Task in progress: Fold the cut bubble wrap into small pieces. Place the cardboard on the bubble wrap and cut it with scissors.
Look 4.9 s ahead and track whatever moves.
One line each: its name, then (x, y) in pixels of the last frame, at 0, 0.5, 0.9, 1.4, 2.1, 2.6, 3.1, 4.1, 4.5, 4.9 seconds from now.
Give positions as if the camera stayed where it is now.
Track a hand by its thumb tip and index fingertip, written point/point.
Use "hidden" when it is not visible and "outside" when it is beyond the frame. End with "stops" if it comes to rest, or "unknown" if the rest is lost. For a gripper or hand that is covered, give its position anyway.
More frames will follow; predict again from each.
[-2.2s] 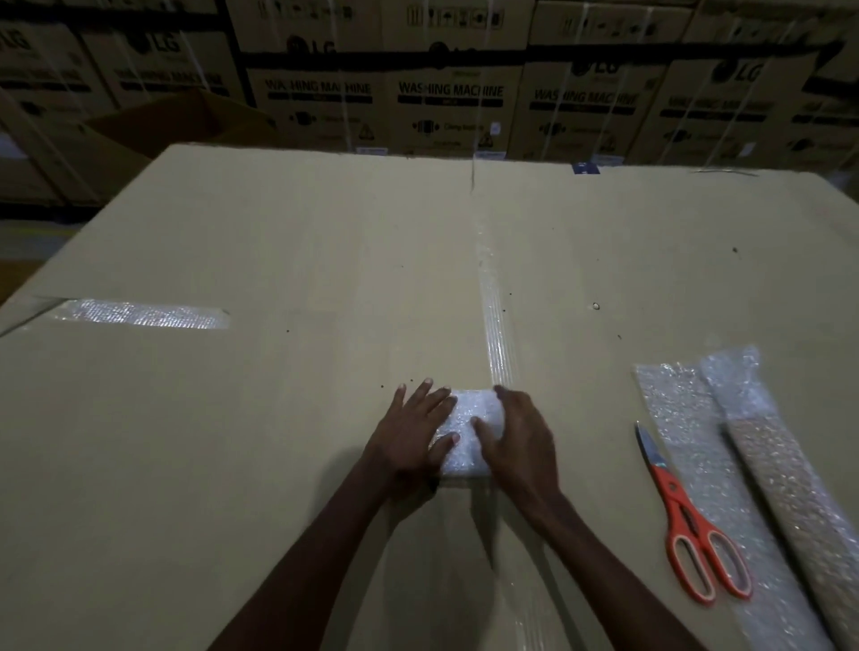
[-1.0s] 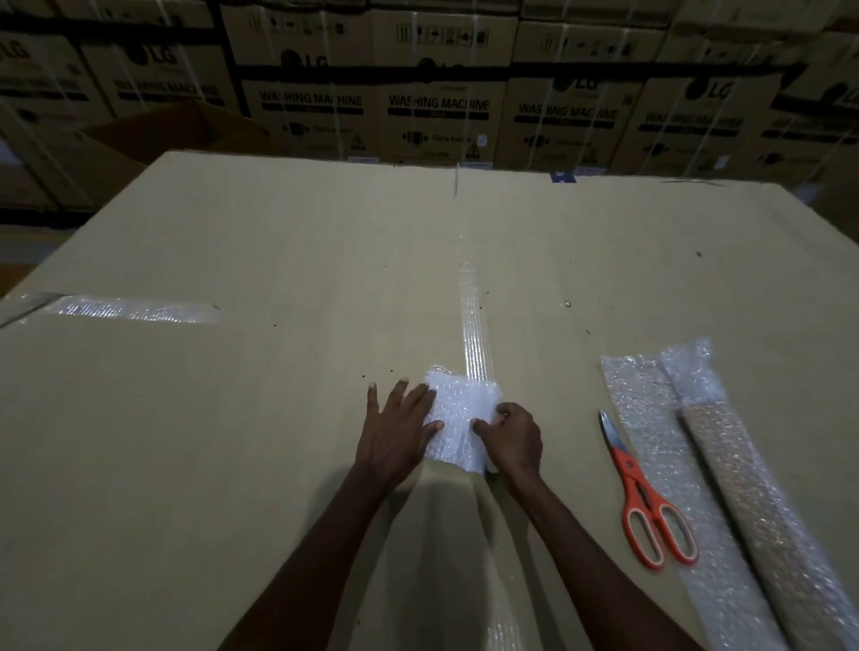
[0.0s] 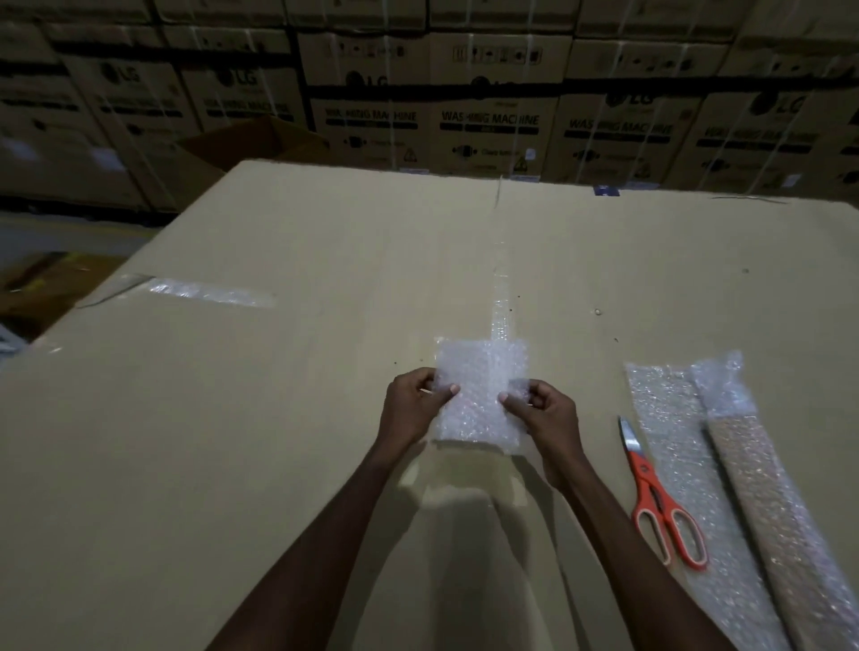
small folded bubble wrap: (481, 392) (361, 413) (305, 399) stops
large bubble wrap sheet: (709, 490) (709, 490) (709, 490) (709, 490) (709, 490) (739, 551) (751, 565) (758, 557) (748, 554) (770, 541)
folded brown cardboard piece: (774, 517) (774, 517) (774, 517) (774, 517) (774, 517) (828, 545) outside outside outside outside
left hand: (458, 386)/(447, 394) (332, 417)/(322, 429) (283, 393)/(273, 373) (285, 407)/(291, 380) (418, 444)/(424, 406) (723, 562)/(683, 501) (703, 581)/(672, 514) (725, 578)/(680, 496) (710, 569)/(675, 493) (612, 517)/(587, 468)
right hand: (502, 397)/(507, 389) (390, 418)/(395, 418) (316, 403)/(332, 399) (294, 411)/(330, 383) (458, 446)/(483, 407) (762, 586)/(769, 545) outside/(845, 552) outside (857, 560)/outside (692, 543)/(697, 517)

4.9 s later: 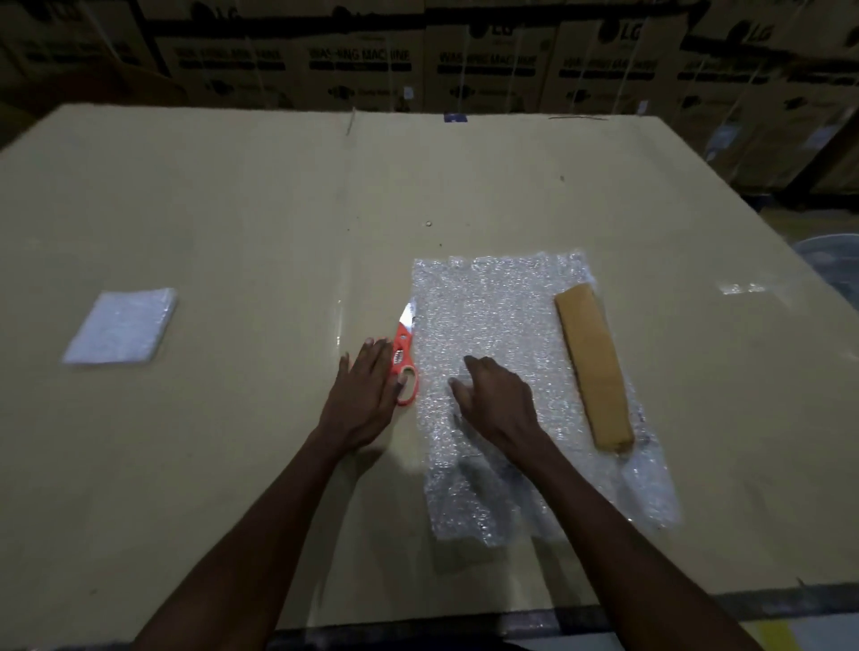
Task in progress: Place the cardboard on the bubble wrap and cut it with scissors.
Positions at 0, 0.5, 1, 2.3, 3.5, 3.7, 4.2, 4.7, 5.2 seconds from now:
orange-handled scissors: (401, 353) (391, 353) (408, 343) (609, 602) (609, 637) (610, 633) (605, 632) (605, 639) (603, 630)
large bubble wrap sheet: (528, 368) (528, 368) (528, 368) (525, 383) (526, 392) stops
left hand: (398, 375)/(389, 344) (345, 375)/(345, 347) (368, 370)/(367, 338) (507, 494)/(475, 430) (516, 472)/(485, 422) stops
right hand: (453, 380)/(467, 364) (375, 375)/(403, 370) (398, 358)/(402, 364) (616, 602)/(582, 615) outside outside (597, 645)/outside (587, 635)/outside (582, 625)/outside

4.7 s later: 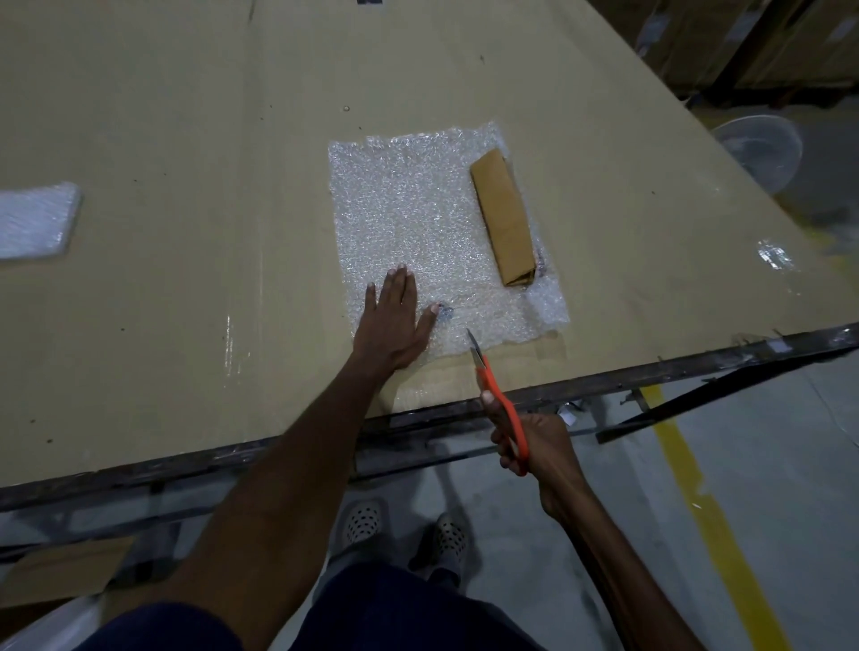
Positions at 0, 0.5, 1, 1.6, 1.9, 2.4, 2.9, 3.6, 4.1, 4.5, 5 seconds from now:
orange-handled scissors: (495, 392) (493, 386) (493, 383) (495, 379) (491, 372) (494, 376) (497, 382) (489, 370) (485, 360) (482, 354) (480, 354)
right hand: (484, 395)/(497, 437) (477, 385)/(491, 423) (478, 384)/(490, 419) (477, 378)/(492, 419) (475, 368)/(484, 410) (471, 364)/(486, 409) (476, 381)/(491, 424) (466, 363)/(479, 405) (463, 356)/(484, 396) stops

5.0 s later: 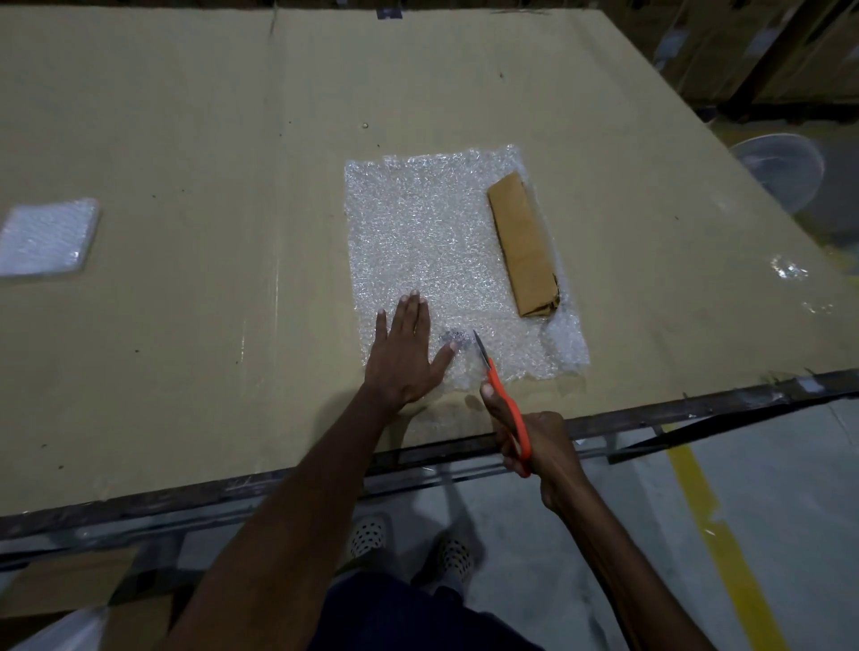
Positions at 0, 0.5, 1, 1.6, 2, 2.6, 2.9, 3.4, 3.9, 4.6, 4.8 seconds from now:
orange-handled scissors: (502, 392) (499, 386) (495, 374) (488, 353) (485, 344) (497, 365) (488, 348) (475, 339) (474, 330) (473, 324) (469, 314)
left hand: (452, 343)/(420, 301) (452, 344)/(419, 303) (451, 346)/(419, 302) (450, 349)/(421, 305) (450, 348)/(420, 305) (447, 343)/(417, 300) (434, 283)/(411, 255) (428, 290)/(409, 257) stops
right hand: (481, 391)/(500, 432) (477, 377)/(495, 420) (473, 364)/(491, 409) (467, 341)/(476, 387) (462, 333)/(479, 380) (475, 353)/(484, 397) (469, 333)/(483, 381) (463, 321)/(468, 374) (463, 313)/(468, 361) (455, 317)/(464, 359) (451, 304)/(459, 348)

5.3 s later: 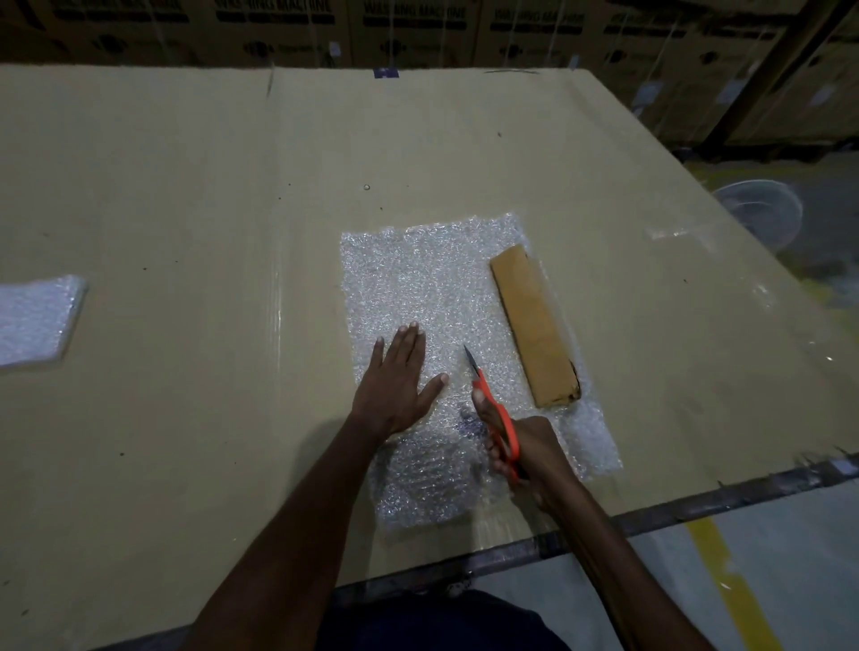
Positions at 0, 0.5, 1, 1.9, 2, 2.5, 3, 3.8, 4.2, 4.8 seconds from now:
orange-handled scissors: (493, 404) (488, 392) (488, 398) (482, 378) (483, 377) (477, 362) (472, 346) (467, 344) (462, 336) (457, 328)
left hand: (442, 375)/(419, 330) (442, 375)/(419, 330) (438, 341)/(420, 313) (433, 324)/(415, 292) (432, 324)/(415, 292) (432, 325)/(415, 293) (432, 324)/(415, 293) (423, 321)/(404, 287) (424, 323)/(404, 287) (424, 328)/(403, 294)
right hand: (475, 394)/(482, 442) (471, 383)/(476, 425) (474, 398)/(482, 436) (462, 373)/(477, 418) (467, 373)/(477, 417) (462, 353)/(468, 403) (455, 336)/(461, 383) (449, 337)/(460, 380) (445, 326)/(452, 368) (435, 317)/(444, 354)

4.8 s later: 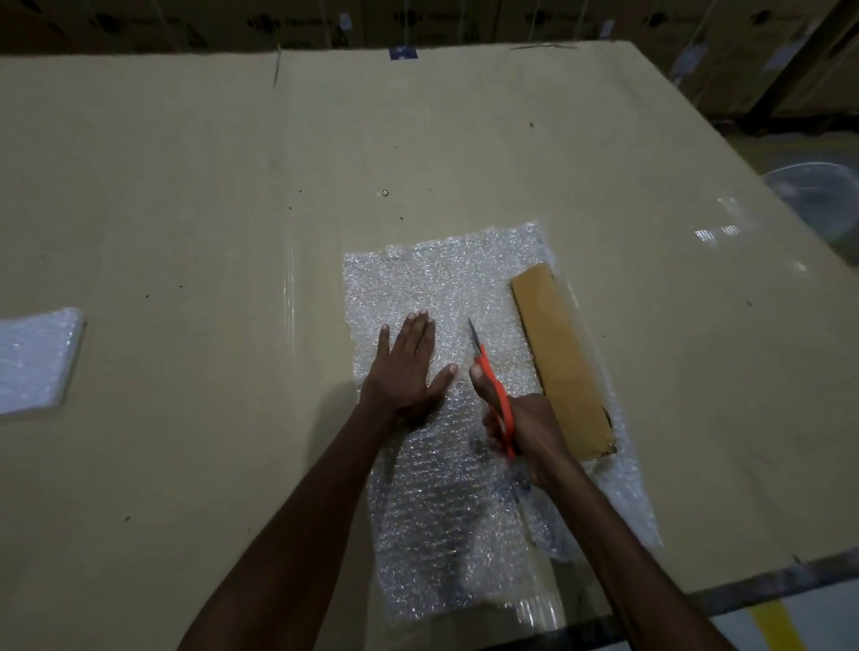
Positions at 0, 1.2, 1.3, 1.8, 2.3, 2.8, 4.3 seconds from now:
orange-handled scissors: (495, 383) (485, 363) (486, 363) (481, 347) (475, 332) (471, 322) (466, 317)
left hand: (452, 366)/(428, 322) (437, 327)/(418, 286) (438, 327)/(417, 286) (438, 326)/(417, 285) (439, 327)/(417, 285) (438, 327)/(416, 285) (435, 306)/(411, 266)
right hand: (470, 371)/(479, 409) (462, 353)/(475, 398) (463, 353)/(477, 399) (461, 337)/(474, 385) (456, 318)/(467, 368) (447, 309)/(459, 353) (450, 307)/(457, 349)

